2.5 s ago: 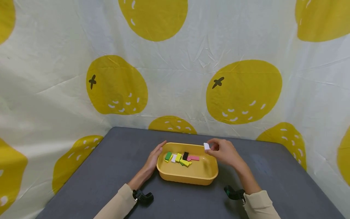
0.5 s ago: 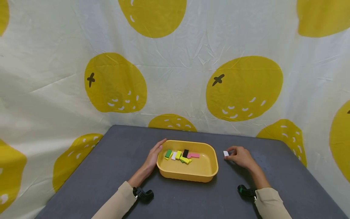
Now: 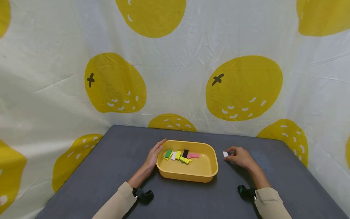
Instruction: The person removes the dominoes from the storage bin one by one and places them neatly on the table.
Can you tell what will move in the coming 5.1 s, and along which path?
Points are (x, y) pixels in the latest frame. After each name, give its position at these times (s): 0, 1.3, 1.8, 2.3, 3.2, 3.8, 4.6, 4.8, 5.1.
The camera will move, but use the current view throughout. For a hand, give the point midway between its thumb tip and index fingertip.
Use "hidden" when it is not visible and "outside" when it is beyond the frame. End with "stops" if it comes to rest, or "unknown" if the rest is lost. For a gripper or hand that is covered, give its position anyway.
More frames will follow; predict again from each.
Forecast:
right hand: (230, 157) (230, 154) (222, 146) (206, 145) (188, 155) (187, 156) (188, 157) (188, 156) (189, 154)

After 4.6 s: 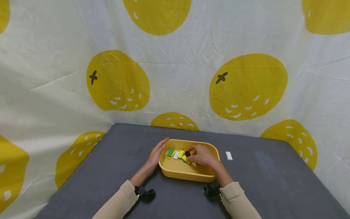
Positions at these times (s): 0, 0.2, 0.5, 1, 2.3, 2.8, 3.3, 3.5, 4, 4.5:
black domino: (188, 153) (188, 153) (188, 151) (191, 148) (225, 145) (235, 148) (237, 153) stops
right hand: (191, 157) (191, 156) (191, 154) (193, 151) (228, 148) (239, 150) (241, 155) stops

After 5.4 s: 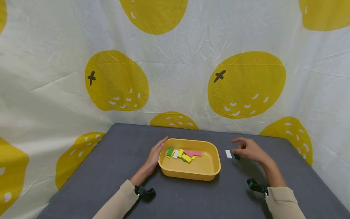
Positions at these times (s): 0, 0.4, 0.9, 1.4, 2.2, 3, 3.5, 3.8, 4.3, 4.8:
right hand: (235, 148) (229, 143) (209, 145) (191, 150) (190, 158) (189, 160) (190, 160) (190, 160) (190, 159) (193, 160)

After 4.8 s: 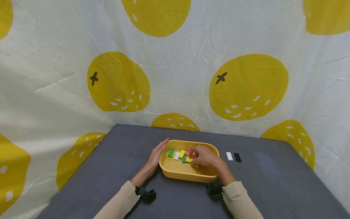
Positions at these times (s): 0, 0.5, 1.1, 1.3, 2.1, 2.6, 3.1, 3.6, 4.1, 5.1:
yellow domino: (189, 160) (190, 160) (190, 161) (190, 162) (191, 157) (201, 152) (216, 147) (230, 148) (242, 152) (247, 156)
right hand: (194, 162) (198, 164) (197, 165) (197, 165) (198, 161) (207, 156) (223, 152) (236, 153) (250, 156) (254, 164)

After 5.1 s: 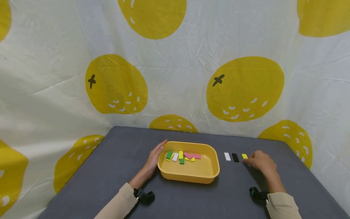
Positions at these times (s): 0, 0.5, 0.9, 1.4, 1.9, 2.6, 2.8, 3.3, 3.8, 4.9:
right hand: (252, 164) (252, 164) (251, 161) (242, 151) (223, 148) (195, 150) (192, 151) (190, 156) (192, 158) (193, 158)

